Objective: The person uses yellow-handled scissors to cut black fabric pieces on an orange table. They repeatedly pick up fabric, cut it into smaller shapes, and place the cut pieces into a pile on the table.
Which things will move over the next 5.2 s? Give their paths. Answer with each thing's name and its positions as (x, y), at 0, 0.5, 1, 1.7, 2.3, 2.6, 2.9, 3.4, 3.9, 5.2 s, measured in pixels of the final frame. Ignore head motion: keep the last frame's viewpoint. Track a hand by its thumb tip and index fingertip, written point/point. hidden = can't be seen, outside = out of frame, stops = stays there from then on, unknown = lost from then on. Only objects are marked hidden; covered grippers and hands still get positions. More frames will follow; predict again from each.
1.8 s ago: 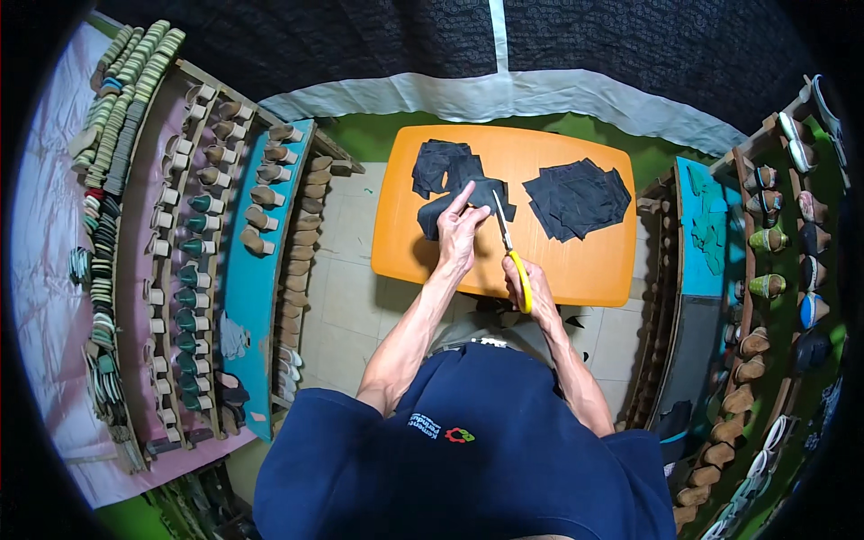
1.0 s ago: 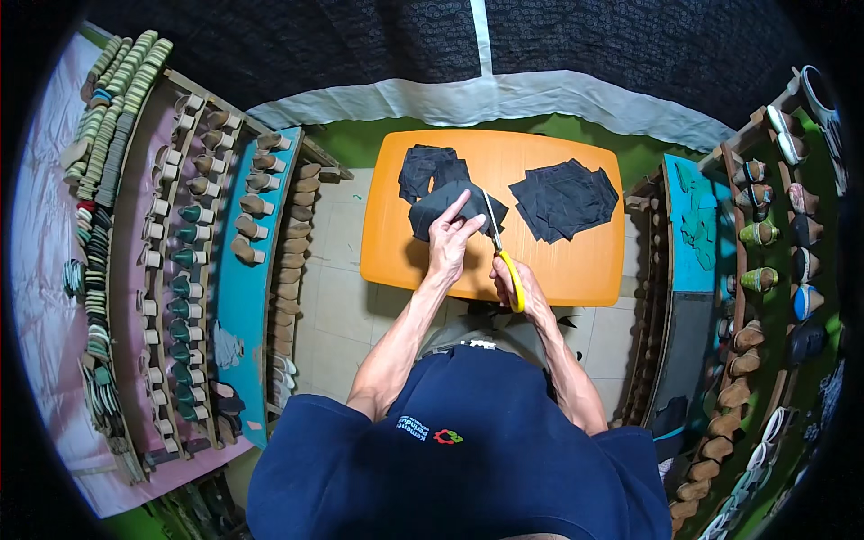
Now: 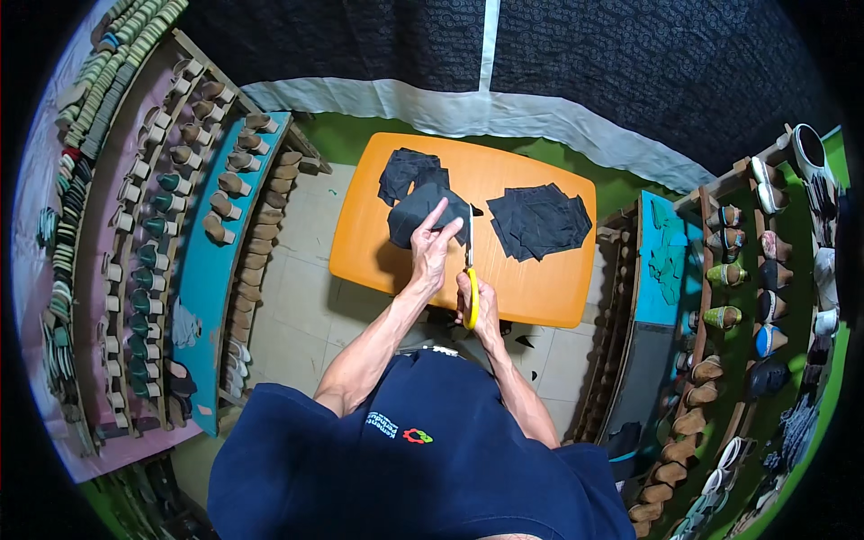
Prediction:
black fabric piece: (427, 213) (428, 204) (434, 204) (439, 205) (442, 215) (445, 220) (436, 211) (446, 222) (447, 223) (454, 233)
right hand: (458, 274)/(461, 296) (454, 289)/(462, 300) (451, 292)/(467, 301) (451, 290)/(473, 301) (450, 283)/(467, 295) (452, 277)/(463, 288) (455, 287)/(464, 302) (458, 292)/(465, 304) (459, 296)/(472, 309) (464, 284)/(471, 299)

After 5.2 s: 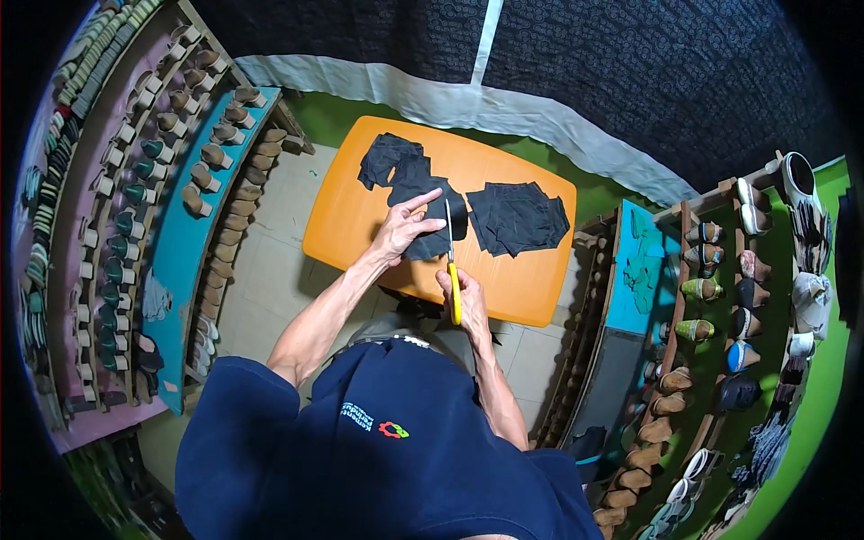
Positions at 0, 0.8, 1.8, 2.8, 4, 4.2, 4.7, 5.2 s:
yellow-handled scissors: (451, 262) (455, 260) (459, 259) (444, 279) (446, 275) (446, 273) (444, 269) (445, 264)
black fabric piece: (431, 220) (431, 226) (432, 239) (421, 223) stops
left hand: (442, 228)/(442, 194) (446, 237)/(446, 198) (445, 235)/(448, 204) (431, 233)/(439, 202) (432, 228)/(431, 194) (431, 224)/(419, 188) (434, 225)/(426, 191) (436, 230)/(428, 194)
right hand: (436, 273)/(443, 288) (439, 269)/(448, 284) (444, 265)/(449, 285) (430, 294)/(440, 304) (430, 289)/(442, 302) (428, 289)/(441, 302) (426, 283)/(439, 294) (428, 276)/(439, 289)

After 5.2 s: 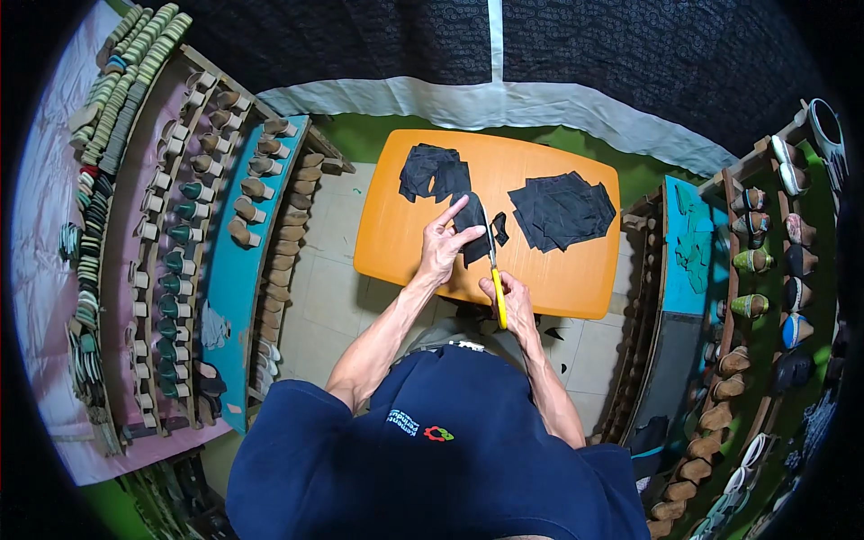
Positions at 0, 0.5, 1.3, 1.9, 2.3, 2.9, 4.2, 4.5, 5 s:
black fabric piece: (471, 227) (466, 228) (457, 232) (459, 238) (459, 236) (460, 238) (455, 236) (447, 218) (452, 229)
left hand: (481, 235)/(469, 200) (474, 239)/(478, 207) (464, 231)/(467, 216) (468, 238)/(469, 228) (469, 234)/(471, 223) (469, 235)/(473, 221) (462, 234)/(468, 213) (433, 207)/(429, 205) (457, 231)/(458, 207)
right hand: (479, 281)/(492, 292) (493, 290)/(495, 304) (490, 296)/(495, 310) (484, 284)/(485, 301) (485, 282)/(490, 301) (488, 274)/(481, 295) (490, 274)/(501, 295) (498, 270)/(509, 294) (490, 275)/(500, 298)

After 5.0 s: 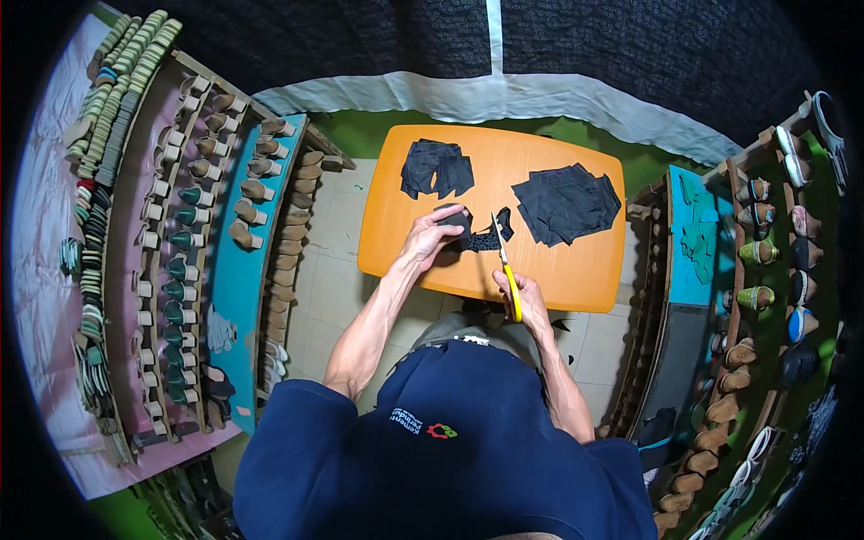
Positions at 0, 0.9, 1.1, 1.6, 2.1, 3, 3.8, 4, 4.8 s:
yellow-handled scissors: (505, 263) (490, 276) (487, 272) (490, 271) (489, 268) (490, 277) (492, 281) stops
black fabric piece: (455, 227) (453, 210) (456, 210) (458, 209) (460, 217) (456, 230) (472, 241) stops
left hand: (460, 229)/(461, 204) (464, 227)/(463, 193) (466, 229)/(465, 192) (469, 230)/(467, 193) (470, 232)/(470, 196) (455, 230)/(466, 204) (470, 247)/(484, 218) (472, 247)/(486, 218) (460, 241)/(478, 218)
right hand: (496, 273)/(506, 295) (482, 288)/(488, 303) (475, 288)/(490, 302) (475, 285)/(494, 298) (475, 285)/(492, 299) (481, 296)/(499, 309) (489, 292)/(491, 309) (489, 292)/(494, 310) (490, 298)/(497, 314)

